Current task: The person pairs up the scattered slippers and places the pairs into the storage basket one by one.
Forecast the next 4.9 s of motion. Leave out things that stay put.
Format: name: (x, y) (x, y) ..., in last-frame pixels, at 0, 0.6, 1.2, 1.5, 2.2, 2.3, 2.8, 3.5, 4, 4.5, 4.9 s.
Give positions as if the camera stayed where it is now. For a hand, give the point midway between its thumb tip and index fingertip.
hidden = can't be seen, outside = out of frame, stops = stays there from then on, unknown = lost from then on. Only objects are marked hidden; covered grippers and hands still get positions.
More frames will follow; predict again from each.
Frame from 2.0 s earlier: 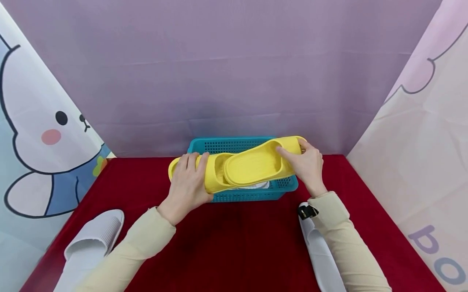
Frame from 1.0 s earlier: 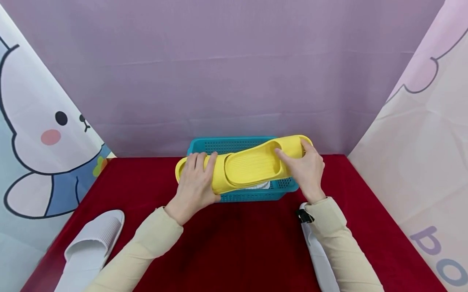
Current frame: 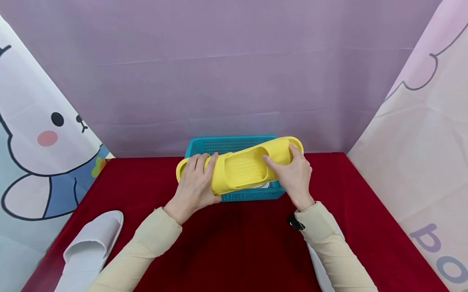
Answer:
yellow slipper: (222, 172) (220, 172) (219, 171) (220, 170) (220, 170) (219, 170) (219, 172) (220, 180) stops
yellow slipper: (260, 162) (255, 162) (253, 162) (252, 162) (249, 163) (249, 163) (247, 163) (246, 180) (251, 180) stops
left hand: (218, 176) (216, 174) (216, 173) (216, 173) (216, 173) (215, 174) (215, 176) (215, 184) stops
right hand: (276, 149) (268, 152) (263, 155) (262, 155) (257, 157) (257, 156) (260, 154) (255, 180) (255, 181) stops

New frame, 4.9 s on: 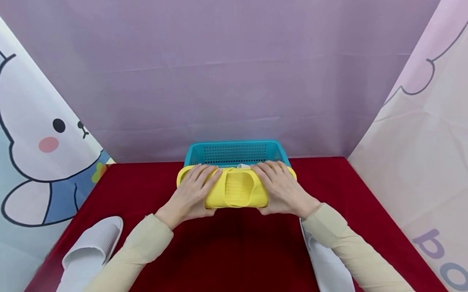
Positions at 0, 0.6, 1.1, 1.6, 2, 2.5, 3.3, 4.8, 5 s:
yellow slipper: (224, 186) (232, 175) (235, 163) (229, 166) (231, 174) (229, 184) stops
yellow slipper: (250, 186) (257, 178) (252, 165) (245, 168) (246, 174) (248, 180) stops
left hand: (217, 191) (213, 192) (205, 217) (203, 227) (204, 229) (205, 230) (203, 229) (102, 234) (95, 239)
right hand: (253, 188) (261, 179) (261, 165) (251, 166) (252, 167) (254, 167) (272, 160) (306, 217) (308, 222)

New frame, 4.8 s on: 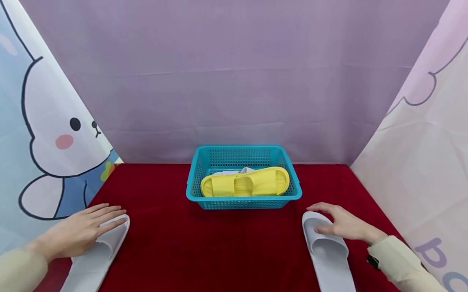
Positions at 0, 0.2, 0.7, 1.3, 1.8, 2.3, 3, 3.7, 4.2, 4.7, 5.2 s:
white ribbed slipper: (91, 261) (91, 261) (91, 261) (91, 259) (89, 260) (90, 258) (118, 214) (132, 184) (149, 180) (165, 178) (179, 180)
white ribbed slipper: (330, 259) (330, 259) (330, 259) (328, 258) (328, 259) (329, 257) (328, 245) (320, 232) (319, 215) (312, 201) (304, 187)
left hand: (113, 229) (106, 233) (98, 251) (102, 252) (98, 252) (95, 248) (108, 205) (115, 180) (132, 179) (150, 181) (162, 182)
right hand: (309, 220) (311, 225) (312, 232) (312, 230) (314, 231) (316, 230) (319, 216) (320, 200) (327, 187) (329, 176) (326, 165)

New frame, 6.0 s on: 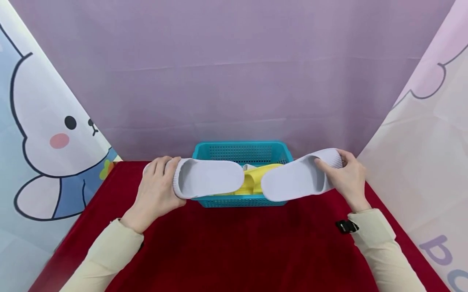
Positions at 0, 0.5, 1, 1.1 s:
white ribbed slipper: (195, 178) (204, 177) (208, 176) (210, 175)
white ribbed slipper: (303, 177) (297, 175) (290, 173) (289, 173)
left hand: (182, 180) (191, 179) (198, 177) (199, 177)
right hand: (326, 156) (320, 154) (313, 152) (312, 152)

